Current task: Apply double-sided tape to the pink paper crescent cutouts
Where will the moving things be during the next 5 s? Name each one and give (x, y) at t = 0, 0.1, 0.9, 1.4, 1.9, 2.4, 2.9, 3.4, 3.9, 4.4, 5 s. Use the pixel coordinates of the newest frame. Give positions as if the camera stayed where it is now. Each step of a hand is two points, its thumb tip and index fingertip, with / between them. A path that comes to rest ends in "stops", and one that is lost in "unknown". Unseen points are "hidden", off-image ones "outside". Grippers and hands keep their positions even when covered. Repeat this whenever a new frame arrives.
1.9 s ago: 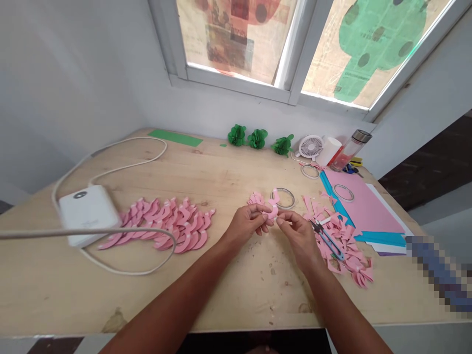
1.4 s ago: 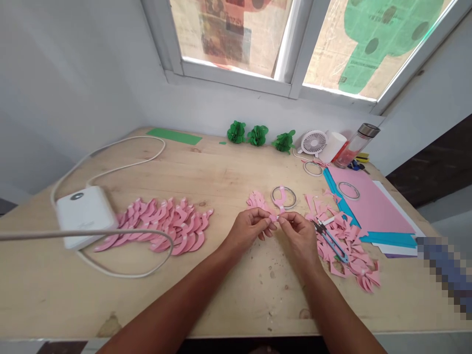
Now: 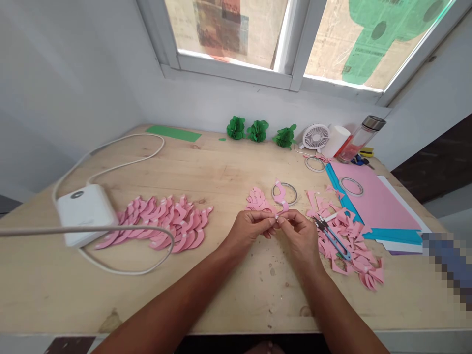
pink paper crescent cutout: (282, 203) (282, 202) (283, 202) (283, 202) (282, 201) (279, 202) (287, 207) (278, 211) (269, 212) (270, 210) (266, 215)
left hand: (278, 221)/(281, 226) (278, 221)/(281, 226) (279, 222)/(282, 223) (279, 221)/(283, 223) (276, 220)/(279, 225) (273, 218)/(276, 221) (278, 222)/(281, 225) (270, 211)/(271, 208) (267, 211)/(266, 215) (276, 217)/(273, 208) (266, 213)/(272, 205)
right hand: (280, 219)/(279, 222) (280, 219)/(278, 222) (281, 218)/(279, 220) (281, 219)/(279, 221) (282, 220)/(277, 220) (288, 217)/(283, 216) (278, 219)/(278, 217) (275, 223)/(273, 226) (275, 222)/(269, 226) (275, 222)/(273, 229) (276, 222)/(270, 230)

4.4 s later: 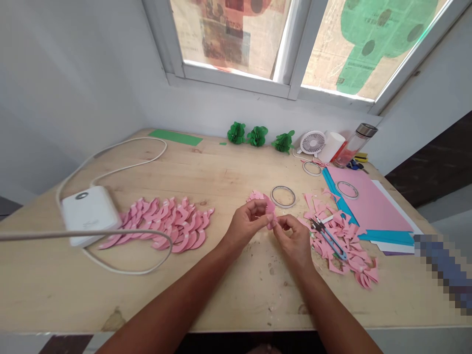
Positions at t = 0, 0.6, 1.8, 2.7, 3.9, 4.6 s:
pink paper crescent cutout: (269, 210) (266, 215) (267, 222) (268, 223) stops
left hand: (275, 217)/(272, 209) (266, 213)/(271, 206) (274, 218)/(270, 213) stops
right hand: (274, 222)/(272, 230) (275, 221)/(269, 229) (326, 221)/(322, 220) (323, 224)/(321, 224) (323, 222)/(323, 225) (315, 219)/(314, 220)

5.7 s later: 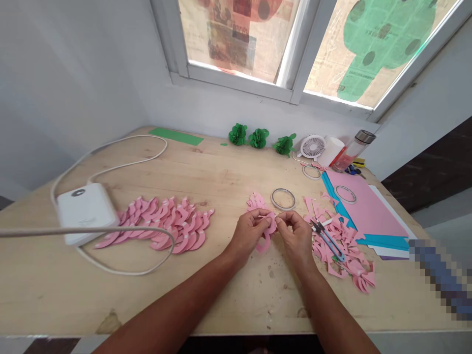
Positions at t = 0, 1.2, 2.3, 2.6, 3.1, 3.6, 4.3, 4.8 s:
pink paper crescent cutout: (267, 232) (270, 235) (270, 236) (269, 235) (268, 237) (272, 237) (278, 231) (273, 233)
left hand: (277, 218)/(276, 218) (275, 219)/(279, 218) (274, 220)/(276, 220) (273, 220)/(276, 221) (275, 222)/(278, 222) (277, 217)/(279, 224) (283, 234)/(280, 214) (278, 231)/(282, 223)
right hand: (278, 220)/(277, 222) (277, 220)/(275, 220) (278, 221)/(273, 221) (280, 220)/(275, 221) (277, 220)/(276, 222) (280, 220)/(279, 222) (287, 216)/(286, 219) (283, 217)/(282, 220)

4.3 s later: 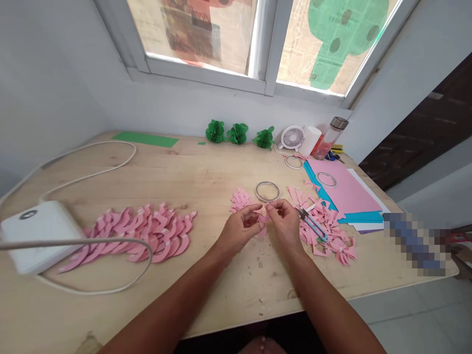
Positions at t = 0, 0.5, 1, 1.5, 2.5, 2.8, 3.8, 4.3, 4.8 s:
left hand: (266, 225)/(263, 206) (260, 222)/(265, 214) stops
right hand: (269, 207)/(269, 210) (265, 209)/(265, 211) (308, 208)/(304, 207) (305, 210)/(302, 209) (306, 211)/(302, 210) (305, 211)/(302, 210) (305, 206)/(305, 209) (310, 207)/(308, 208) (311, 205)/(308, 208)

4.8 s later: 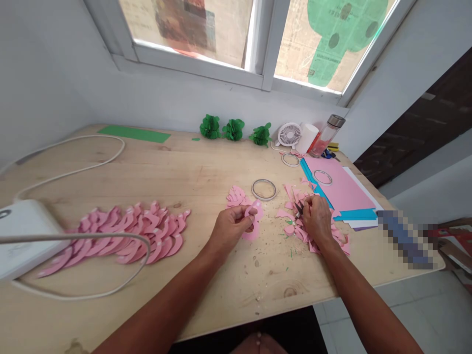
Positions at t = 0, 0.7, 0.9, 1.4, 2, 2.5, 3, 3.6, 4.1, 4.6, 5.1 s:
pink paper crescent cutout: (254, 222) (253, 220) (252, 217) (246, 211) (251, 208) stops
left hand: (257, 218)/(258, 214) (254, 216)/(256, 212) (254, 214)/(254, 209) (245, 207)/(243, 201) (253, 211)/(255, 212) (257, 214)/(255, 214) (258, 216)/(258, 212) (260, 217)/(258, 212) (260, 217)/(256, 213) (256, 215)/(251, 212) (258, 218)/(253, 212)
right hand: (307, 204)/(305, 207) (312, 195)/(311, 198) (286, 209)/(285, 212) (254, 219)/(252, 220) (258, 218)/(256, 218) (261, 214)/(260, 215) (261, 213)/(261, 215) (262, 214)/(261, 215) (262, 215)/(260, 217) (265, 215)/(261, 213) (261, 216)/(260, 219)

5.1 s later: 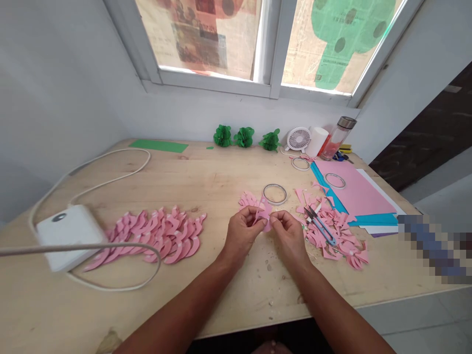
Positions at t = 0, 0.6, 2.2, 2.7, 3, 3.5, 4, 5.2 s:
pink paper crescent cutout: (263, 213) (264, 214) (267, 213) (226, 226) (198, 235) stops
blue-handled thread snips: (321, 226) (321, 226) (321, 226) (321, 226) (321, 226) (319, 223) (319, 220) (286, 236)
left hand: (269, 221)/(264, 216) (268, 220)/(263, 216) (263, 213)/(263, 217) (265, 258)/(278, 246) (245, 258)/(258, 247) (261, 220)/(267, 216) (265, 224)/(271, 220) (270, 228)/(275, 230)

